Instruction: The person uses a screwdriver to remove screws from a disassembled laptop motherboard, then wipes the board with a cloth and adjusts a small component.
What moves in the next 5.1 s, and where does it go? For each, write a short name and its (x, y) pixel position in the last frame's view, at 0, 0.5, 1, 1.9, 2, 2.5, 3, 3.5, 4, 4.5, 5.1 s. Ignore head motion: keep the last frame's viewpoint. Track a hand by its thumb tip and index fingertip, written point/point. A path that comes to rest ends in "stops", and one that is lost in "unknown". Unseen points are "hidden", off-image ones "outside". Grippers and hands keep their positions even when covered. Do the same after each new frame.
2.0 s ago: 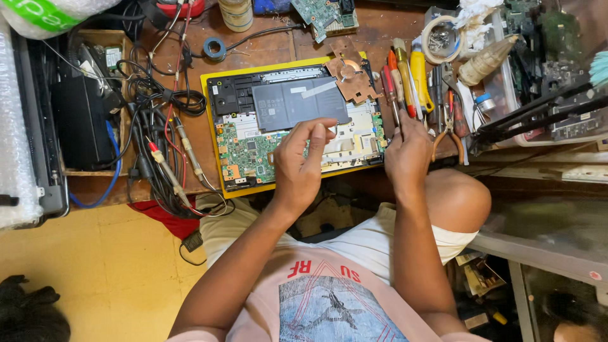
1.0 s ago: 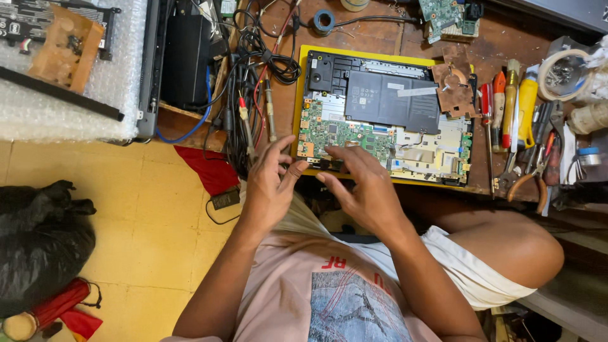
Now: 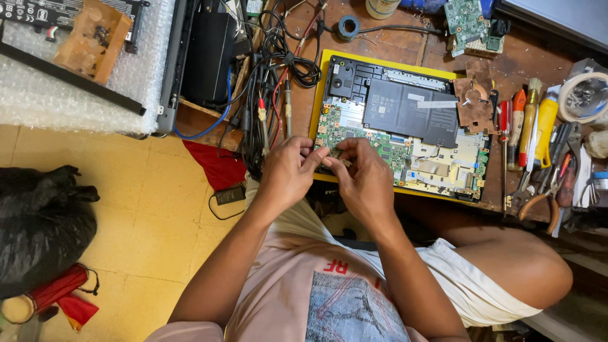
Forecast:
left hand: (329, 151)/(312, 144) (330, 153)/(314, 146) (326, 159)/(319, 141) (328, 176)/(330, 170) (328, 174)/(332, 162) (336, 167)/(341, 162) (333, 164)/(334, 165) (333, 177)/(336, 168) (334, 179)/(335, 171) (334, 184)/(335, 170) (335, 186)/(334, 168)
right hand: (328, 159)/(342, 151) (324, 175)/(341, 152) (344, 171)/(346, 160) (342, 173)/(340, 166) (344, 172)/(342, 167) (348, 171)/(342, 165) (350, 165)/(344, 163) (346, 171)/(340, 166) (347, 174)/(339, 163) (344, 166)/(342, 159) (343, 163)/(343, 158)

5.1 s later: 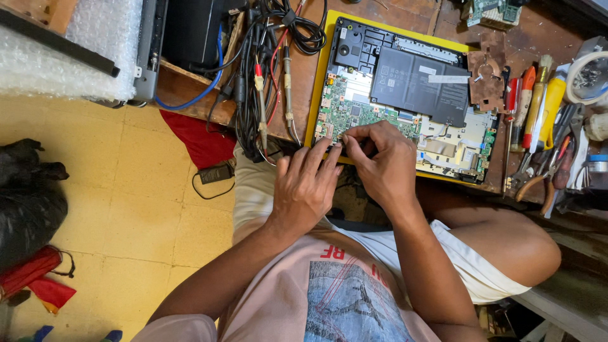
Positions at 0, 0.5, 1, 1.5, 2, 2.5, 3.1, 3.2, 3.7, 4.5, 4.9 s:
left hand: (340, 164)/(340, 145) (342, 164)/(340, 143) (325, 139)/(331, 127) (336, 129)/(331, 137) (336, 129)/(327, 137) (337, 128)/(330, 138) (337, 130)/(328, 136) (334, 129)/(327, 138) (340, 160)/(345, 141) (327, 157)/(335, 143) (330, 158)/(335, 145)
right hand: (348, 140)/(348, 134) (351, 138)/(351, 131) (356, 139)/(356, 135) (358, 137)/(359, 136) (356, 138)/(358, 136) (358, 137)/(357, 137) (356, 137)/(357, 138) (356, 137)/(357, 139) (360, 152)/(354, 140) (350, 153)/(349, 143) (346, 145)/(347, 145)

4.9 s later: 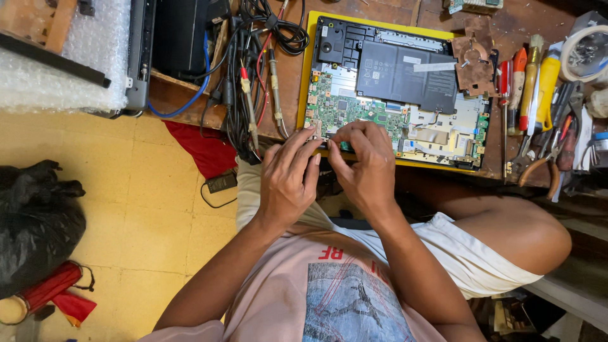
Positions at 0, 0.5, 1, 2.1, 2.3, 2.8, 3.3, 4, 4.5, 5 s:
red-handled screwdriver: (503, 101) (503, 101) (523, 88) (529, 108) (522, 117) (577, 82) (583, 28) (324, 91) (317, 94) (318, 94)
left hand: (318, 154)/(321, 140) (343, 138)/(350, 125) (311, 134)/(303, 110) (313, 134)/(310, 111) (314, 135)/(311, 110) (309, 133)/(308, 110) (308, 131)/(304, 108) (320, 130)/(312, 130) (321, 132)/(313, 132) (320, 134)/(311, 135)
right hand: (333, 140)/(334, 140) (519, 127)/(521, 134) (524, 139)/(525, 137) (507, 142)/(515, 147) (490, 155)/(504, 158) (536, 128)/(538, 140) (549, 99)/(524, 119) (346, 134)/(349, 131) (348, 130)/(354, 137) (346, 131)/(354, 134)

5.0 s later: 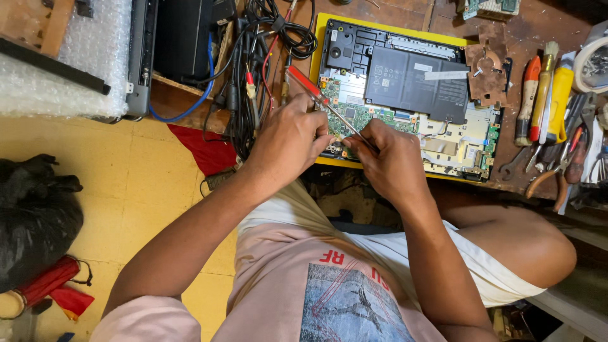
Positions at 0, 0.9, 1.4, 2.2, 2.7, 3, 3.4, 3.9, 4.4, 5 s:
red-handled screwdriver: (324, 101) (478, 44) (503, 86) (474, 114) (459, 125) (482, 124) (502, 125) (499, 127) (497, 130) (502, 140)
left hand: (325, 142)/(316, 143) (321, 126)/(322, 126) (419, 166)/(419, 146) (434, 185)/(449, 190) (408, 192)/(431, 199) (383, 202)/(388, 209) (383, 195)/(380, 181) (395, 188)/(398, 173) (395, 182)/(399, 169) (398, 181)/(402, 176)
right hand: (352, 140)/(361, 143) (466, 102)/(444, 107) (436, 133)/(425, 133) (413, 160)/(406, 163) (401, 173)/(397, 179) (420, 169)/(408, 171) (431, 160)/(424, 152) (428, 155)/(422, 147) (426, 154)/(421, 147) (415, 166)/(415, 159)

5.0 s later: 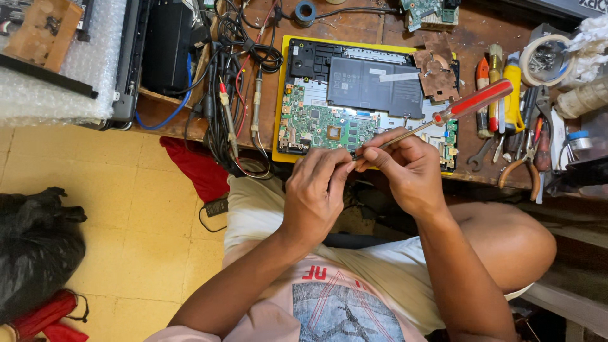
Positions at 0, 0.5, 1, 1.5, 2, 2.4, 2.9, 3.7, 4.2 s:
red-handled screwdriver: (439, 119) (433, 127) (421, 146) (407, 146) (367, 136) (349, 133) (322, 119) (310, 109) (298, 108)
left hand: (349, 162)/(352, 157) (320, 163)/(321, 168) (298, 164)/(308, 170) (292, 166)/(288, 149) (297, 169)/(294, 148) (294, 167)/(293, 147) (294, 159)/(287, 142) (280, 152)/(308, 144) (285, 129)/(296, 140)
right hand: (368, 151)/(369, 146) (368, 148)/(367, 142) (353, 155)/(362, 155) (343, 145)/(349, 145) (320, 141)/(323, 142) (312, 140)/(314, 140) (293, 136)/(309, 144) (297, 104)/(299, 69) (283, 112)/(286, 46)

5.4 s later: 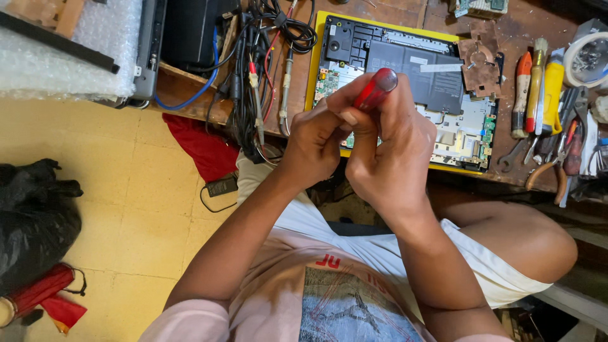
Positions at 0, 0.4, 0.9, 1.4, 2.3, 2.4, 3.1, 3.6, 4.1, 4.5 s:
red-handled screwdriver: (353, 111) (468, 96) (482, 117) (487, 125) (483, 150) (483, 149) (482, 156) (477, 154) (469, 143) (464, 113)
left hand: (350, 118)/(366, 89) (361, 157)/(352, 111) (372, 145)/(376, 121) (378, 144)/(375, 131) (355, 145)/(358, 134) (357, 144)/(361, 135) (336, 129)/(338, 122) (334, 126)/(338, 131) (334, 131)/(338, 131) (274, 124)/(283, 103)
right hand: (358, 103)/(352, 96) (476, 93)/(469, 72) (437, 122)/(434, 118) (435, 126)/(431, 123) (428, 145)/(427, 143) (428, 143)/(429, 142) (431, 144)/(431, 146) (425, 144)/(425, 146) (420, 138)/(419, 137) (412, 115)/(408, 112)

